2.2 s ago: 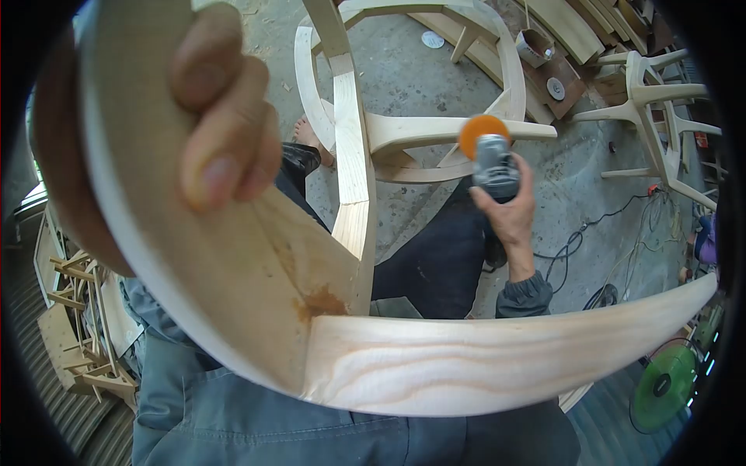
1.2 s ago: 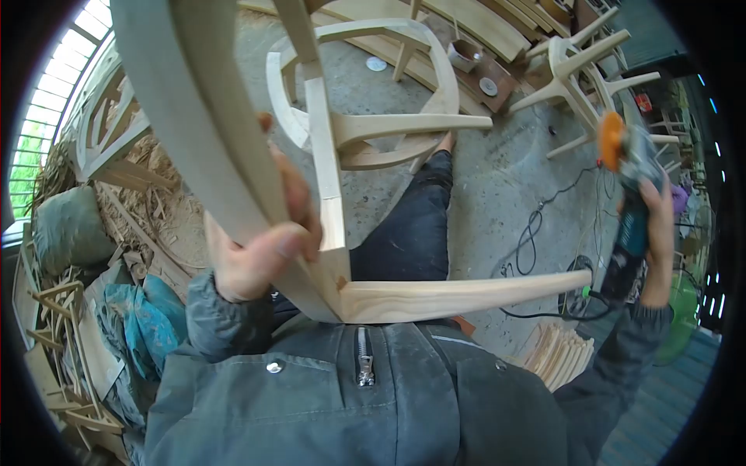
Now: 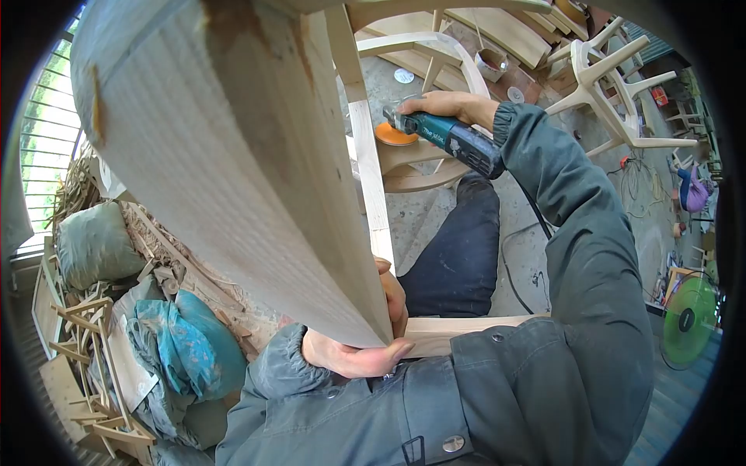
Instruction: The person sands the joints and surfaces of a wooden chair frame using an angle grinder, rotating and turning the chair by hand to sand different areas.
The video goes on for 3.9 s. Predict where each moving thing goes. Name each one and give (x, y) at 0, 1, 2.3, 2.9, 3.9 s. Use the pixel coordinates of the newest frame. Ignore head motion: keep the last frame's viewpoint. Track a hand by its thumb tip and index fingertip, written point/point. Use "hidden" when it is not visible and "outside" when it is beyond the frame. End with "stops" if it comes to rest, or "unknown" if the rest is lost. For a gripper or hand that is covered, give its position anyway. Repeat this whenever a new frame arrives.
light wooden chair frame: (303, 175) (312, 188) (398, 217) (392, 210) (414, 215)
teal angle grinder with orange disc: (443, 134) (451, 152) (687, 224) (679, 228) (476, 46)
left hand: (404, 348)/(387, 261) (406, 348)/(385, 254) (399, 321)/(374, 226) (373, 342)/(362, 242) (346, 280)/(384, 249)
right hand: (398, 109)/(410, 123) (410, 133)/(427, 117) (682, 219)/(708, 206) (682, 219)/(696, 189) outside

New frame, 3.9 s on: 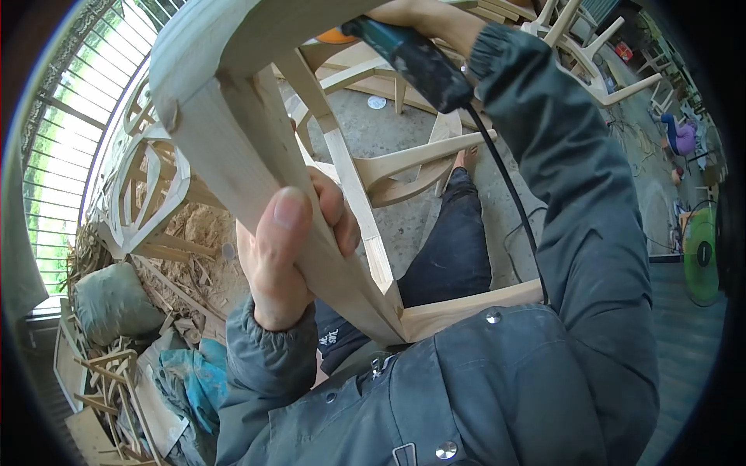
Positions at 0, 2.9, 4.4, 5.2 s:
light wooden chair frame: (326, 163) hidden (286, 122) (281, 128)
teal angle grinder with orange disc: (402, 56) hidden (399, 91) (421, 83)

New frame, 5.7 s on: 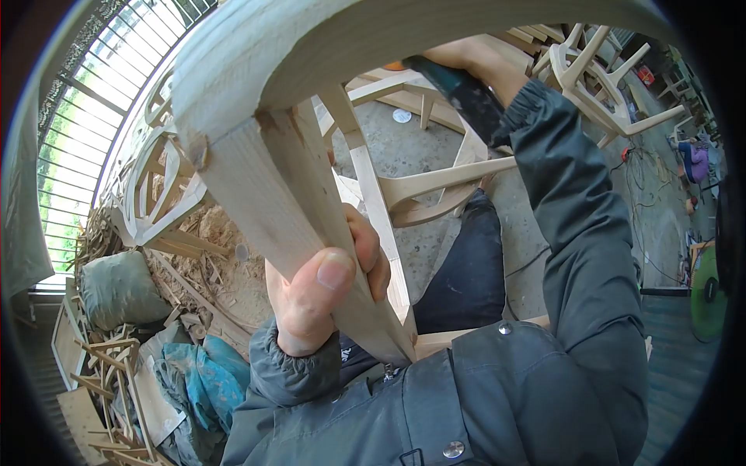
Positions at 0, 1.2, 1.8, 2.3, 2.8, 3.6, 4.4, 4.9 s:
light wooden chair frame: (326, 175) (371, 196) (323, 238) (294, 187) (291, 172) (286, 154) (278, 133) (282, 136)
teal angle grinder with orange disc: (457, 91) (673, 269) hidden (388, 71) (377, 42) (378, 24) outside outside
left hand: (331, 259)/(363, 234) (306, 184)/(318, 169) (303, 219)/(316, 189) (305, 211)/(309, 168) (304, 199)/(304, 153) (298, 177)/(311, 156) (293, 159)/(306, 139) (301, 166)/(300, 128)
right hand: (395, 55)/(413, 30) (711, 264)/(692, 233) unknown

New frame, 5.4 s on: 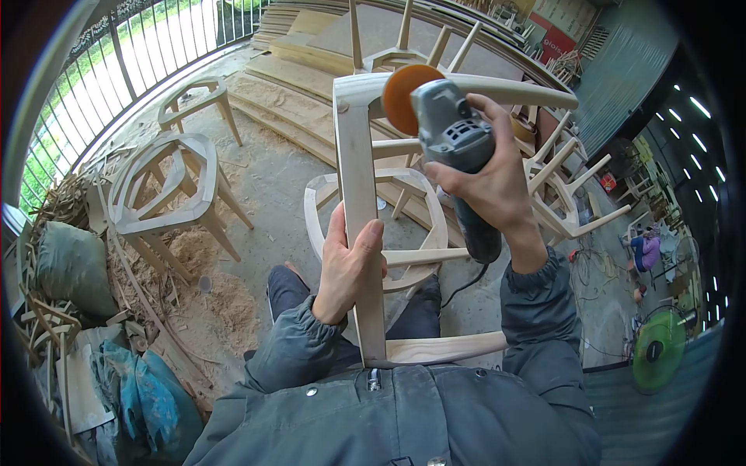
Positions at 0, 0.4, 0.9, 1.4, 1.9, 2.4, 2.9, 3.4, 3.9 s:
light wooden chair frame: (360, 200) (360, 202) (363, 203) (361, 202) (361, 194) (360, 186) (358, 180) (400, 208) (427, 186)
teal angle grinder with orange disc: (455, 146) (506, 150) (478, 150) (539, 158) (447, 150) (420, 149) (512, 149) (636, 250) (553, 284)
left hand: (377, 224)/(362, 200) (377, 223)/(364, 201) (378, 223)/(370, 216) (378, 225)/(365, 205) (377, 207)/(370, 206) (377, 201)/(372, 200) (373, 193)/(366, 194) (381, 140)/(372, 152) (374, 139)/(386, 154)
right hand: (434, 166)/(474, 100) (489, 152)/(522, 116) (455, 169)/(488, 102) (520, 154)/(549, 121) (428, 174)/(467, 124) (399, 177)/(438, 129) (492, 168)/(527, 134) (629, 238)/(652, 242) (569, 264)/(574, 265)

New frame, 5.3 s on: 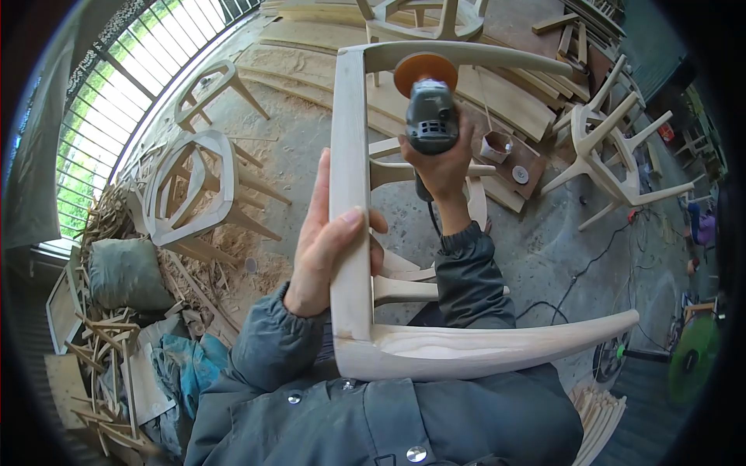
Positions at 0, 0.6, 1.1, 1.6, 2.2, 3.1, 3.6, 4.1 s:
light wooden chair frame: (356, 204) (388, 178) (388, 173) (379, 199) (372, 206) (375, 214) (396, 213) (399, 207)
teal angle grinder with orange disc: (430, 120) (398, 102) (509, 119) (437, 95) (465, 89) (488, 102) (463, 100) (558, 124)
left hand: (356, 214)/(326, 156) (329, 176)/(315, 147) (337, 181)/(319, 143) (348, 201)/(327, 146) (345, 206)/(322, 148) (351, 215)/(325, 153) (364, 219)/(339, 152) (359, 215)/(334, 154)
right hand: (403, 139)/(451, 101) (392, 123)/(417, 86) (506, 102)/(534, 95) (412, 98)/(445, 58) (437, 81)/(479, 50) (464, 93)/(499, 58) (439, 92)/(478, 53) (548, 87)/(571, 85)

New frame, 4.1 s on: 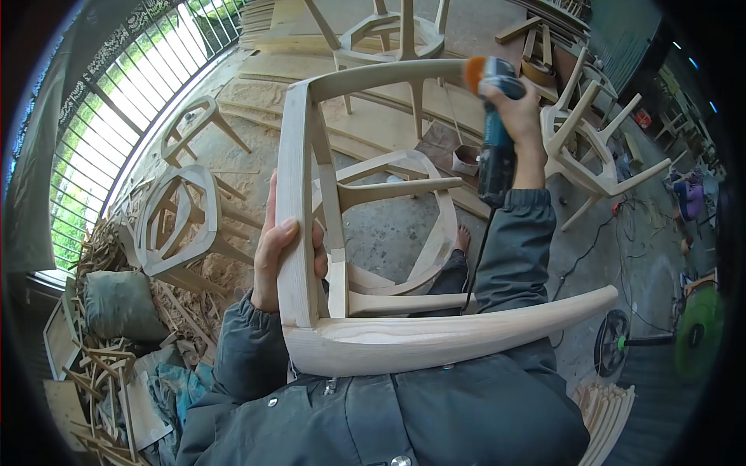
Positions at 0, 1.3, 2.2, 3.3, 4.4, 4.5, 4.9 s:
light wooden chair frame: (333, 216) (327, 234) (341, 293) (326, 285) (336, 299) (336, 298) (329, 294)
teal angle grinder with orange disc: (499, 122) (450, 173) (457, 295) (462, 323) (429, 342) (421, 339) (401, 321)
left hand: (290, 221)/(281, 177) (267, 191)/(281, 177) (237, 273)/(265, 241) (285, 268)/(274, 256) (295, 272)/(291, 252) stops
right hand: (480, 88)/(510, 82) (455, 152)/(462, 134) (496, 275)/(459, 267) (487, 309)/(471, 290) (414, 357)/(448, 310) (404, 354)/(435, 309) (377, 329)/(408, 283)

